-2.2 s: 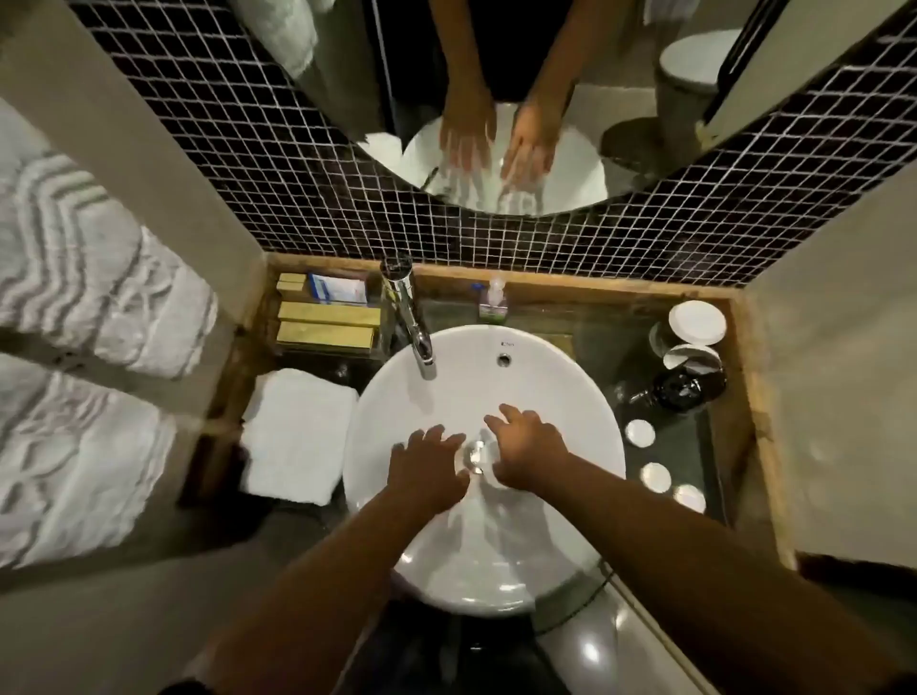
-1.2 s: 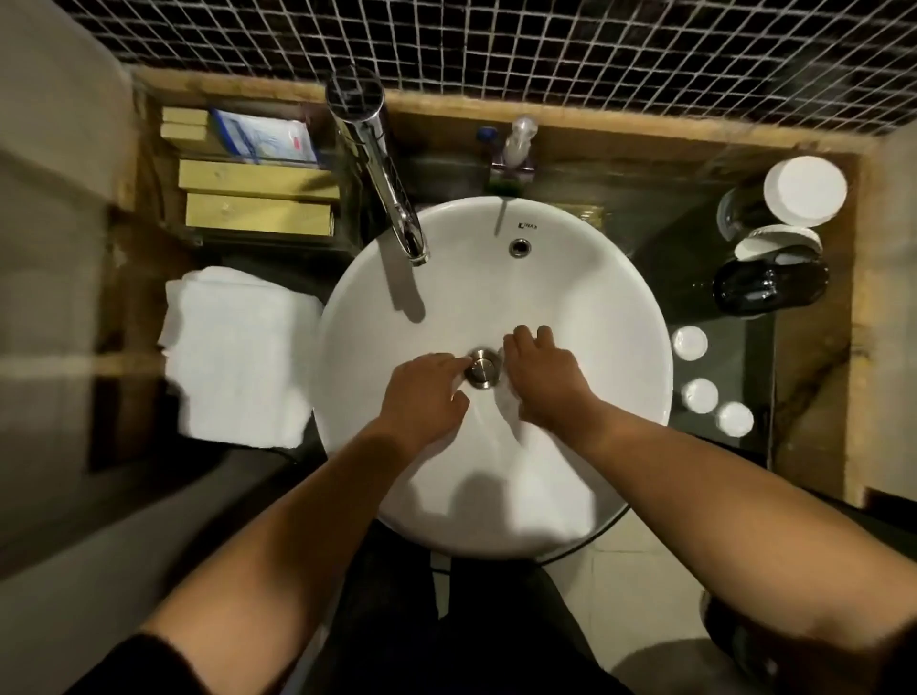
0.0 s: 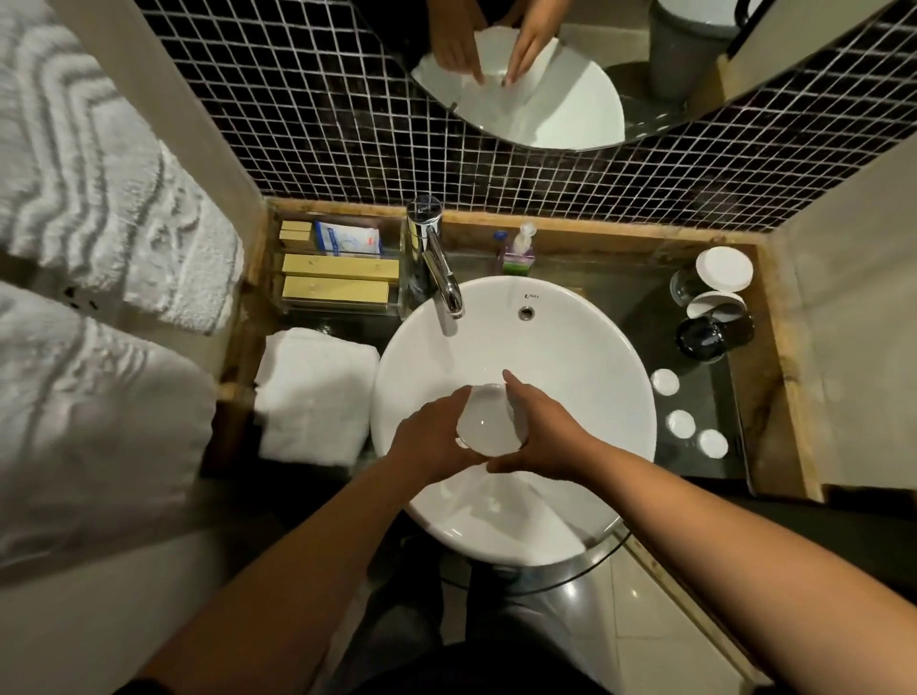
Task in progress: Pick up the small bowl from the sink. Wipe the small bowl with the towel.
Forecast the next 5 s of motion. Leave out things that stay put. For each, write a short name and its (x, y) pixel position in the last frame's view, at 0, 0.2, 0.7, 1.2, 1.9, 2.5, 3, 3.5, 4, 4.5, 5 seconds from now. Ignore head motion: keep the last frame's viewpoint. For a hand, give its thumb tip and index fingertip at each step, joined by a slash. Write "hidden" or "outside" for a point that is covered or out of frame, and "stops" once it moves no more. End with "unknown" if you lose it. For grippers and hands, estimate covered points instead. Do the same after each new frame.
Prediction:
small white shell-shaped bowl: (490, 420) (491, 422) (480, 405) (474, 397) (456, 386) (471, 396) (472, 392) (454, 415) (465, 396) (485, 405) (486, 400)
folded white hand towel: (315, 397) (315, 397) (315, 397) (313, 383) (394, 341) (421, 385) (427, 375) (390, 419) (322, 402) (302, 405) (312, 403)
left hand: (498, 449)/(480, 387) (497, 455)/(482, 390) (390, 397)/(365, 359) (381, 397)/(344, 343) (375, 380)/(373, 331) (443, 435)/(450, 387) (441, 429)/(454, 387) (422, 394)/(430, 366) (309, 386)/(308, 355) (349, 451)/(327, 400) (373, 411)/(323, 370)
right hand: (488, 468)/(509, 372) (482, 473)/(498, 383) (470, 448)/(489, 366) (458, 437)/(483, 366) (437, 430)/(466, 370) (448, 437)/(447, 381) (469, 415)/(450, 378) (464, 439)/(440, 404) (489, 402)/(462, 379) (507, 421)/(484, 389) (511, 409)/(485, 378)

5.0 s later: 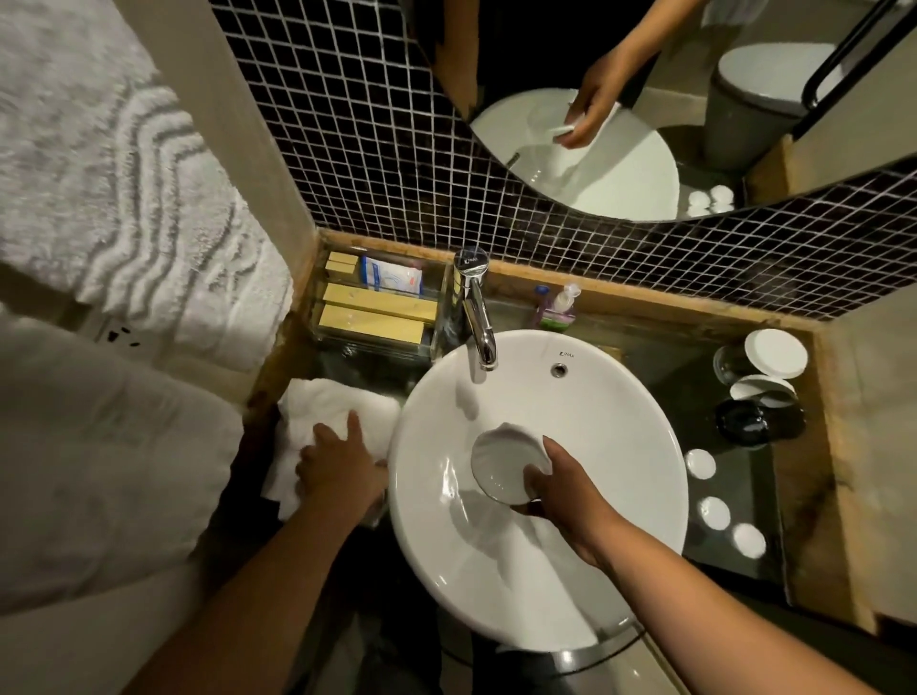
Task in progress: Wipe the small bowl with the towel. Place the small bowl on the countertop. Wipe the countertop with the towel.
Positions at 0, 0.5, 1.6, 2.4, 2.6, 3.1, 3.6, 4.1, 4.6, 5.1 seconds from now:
small white shell-shaped bowl: (510, 463) (575, 440) (677, 365) (658, 380) (658, 375) (660, 365) stops
folded white hand towel: (332, 441) (327, 422) stops
small round white soap: (699, 463) (699, 463) (699, 463) (699, 463) (699, 463) (699, 463) (699, 463) (693, 413) (687, 365) (677, 363)
small round white soap: (714, 513) (714, 513) (714, 513) (714, 513) (714, 513) hidden hidden hidden (692, 448) (708, 382)
left hand: (391, 454)/(348, 405) (578, 488)/(584, 383) (695, 385)/(692, 347) (676, 396)/(678, 339) (677, 397)/(675, 340) (705, 430)/(704, 396) (711, 511)/(741, 473) (713, 481)/(714, 466) (692, 381)/(689, 356) (687, 372)/(681, 355)
right hand: (535, 476)/(511, 439) (587, 439)/(584, 409) (694, 378)/(691, 349) (666, 381)/(676, 346) (672, 393)/(681, 345) (682, 483)/(697, 420) (688, 562)/(715, 522) (715, 522)/(701, 496) (688, 463)/(691, 437) (706, 382)/(707, 366)

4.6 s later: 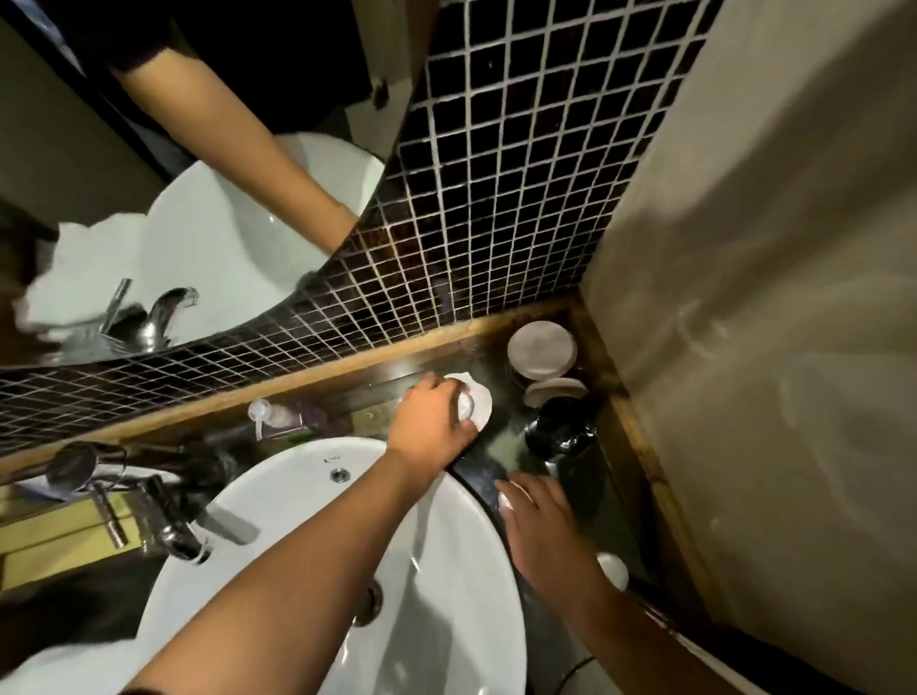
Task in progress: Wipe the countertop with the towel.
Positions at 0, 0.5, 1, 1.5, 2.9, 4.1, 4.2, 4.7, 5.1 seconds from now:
small round white soap: (506, 500) (474, 432) (435, 393) hidden hidden (452, 403) (452, 403) (433, 404) (427, 401)
left hand: (472, 425)/(463, 393) (467, 414)/(461, 390) (419, 437)/(426, 418) (426, 439)/(421, 400) (410, 433)/(401, 399) (435, 436)/(433, 395) (436, 435)/(436, 397) (420, 427)/(424, 386) (413, 433)/(420, 393)
right hand: (511, 518)/(503, 485) (471, 431)/(469, 409) (436, 415)/(443, 381) (460, 460)/(451, 422) (434, 441)/(434, 388) (471, 436)/(479, 404) (468, 433)/(478, 405) (435, 443)/(448, 423) (448, 425)/(447, 408)

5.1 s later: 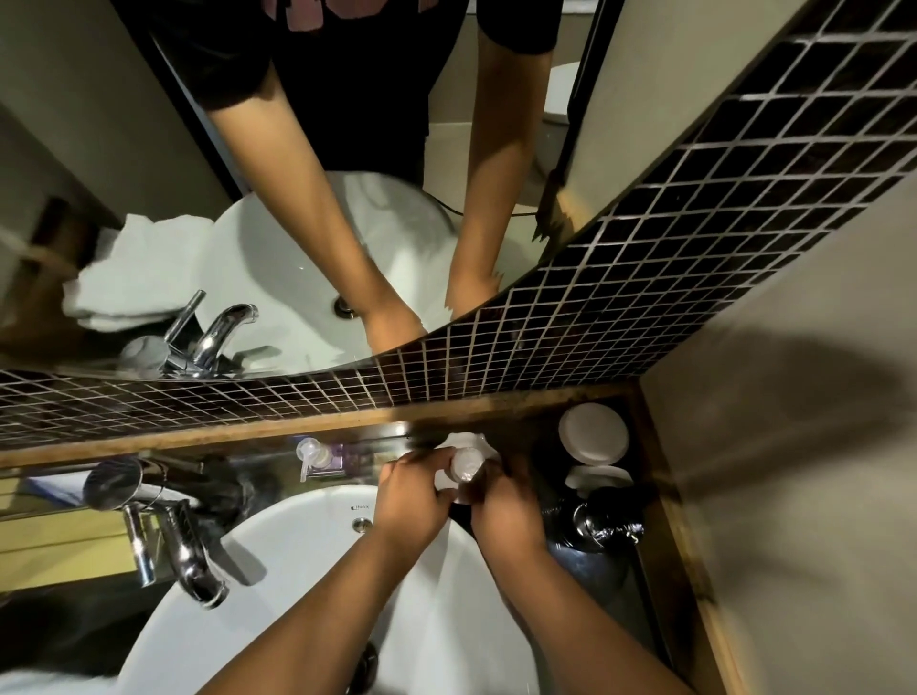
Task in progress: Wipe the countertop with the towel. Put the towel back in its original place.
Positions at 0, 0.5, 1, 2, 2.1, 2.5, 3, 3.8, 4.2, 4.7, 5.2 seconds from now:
folded white hand towel: (54, 685) (54, 685) (54, 685) (54, 685) (54, 685) (54, 685) (54, 685) (54, 685) (54, 685) (54, 685) (74, 685)
left hand: (450, 496)/(464, 454) (449, 496)/(460, 456) (453, 493)/(443, 428) (468, 501)/(444, 438) (472, 501)/(445, 439) (478, 502)/(447, 437) (480, 502)/(448, 439) (403, 591)/(388, 521) outside outside outside
right hand: (482, 491)/(482, 472) (470, 497)/(468, 482) (453, 509)/(483, 428) (458, 526)/(473, 442) (462, 512)/(472, 439) (467, 504)/(472, 435) (467, 511)/(472, 438) (446, 571)/(437, 492) outside outside outside

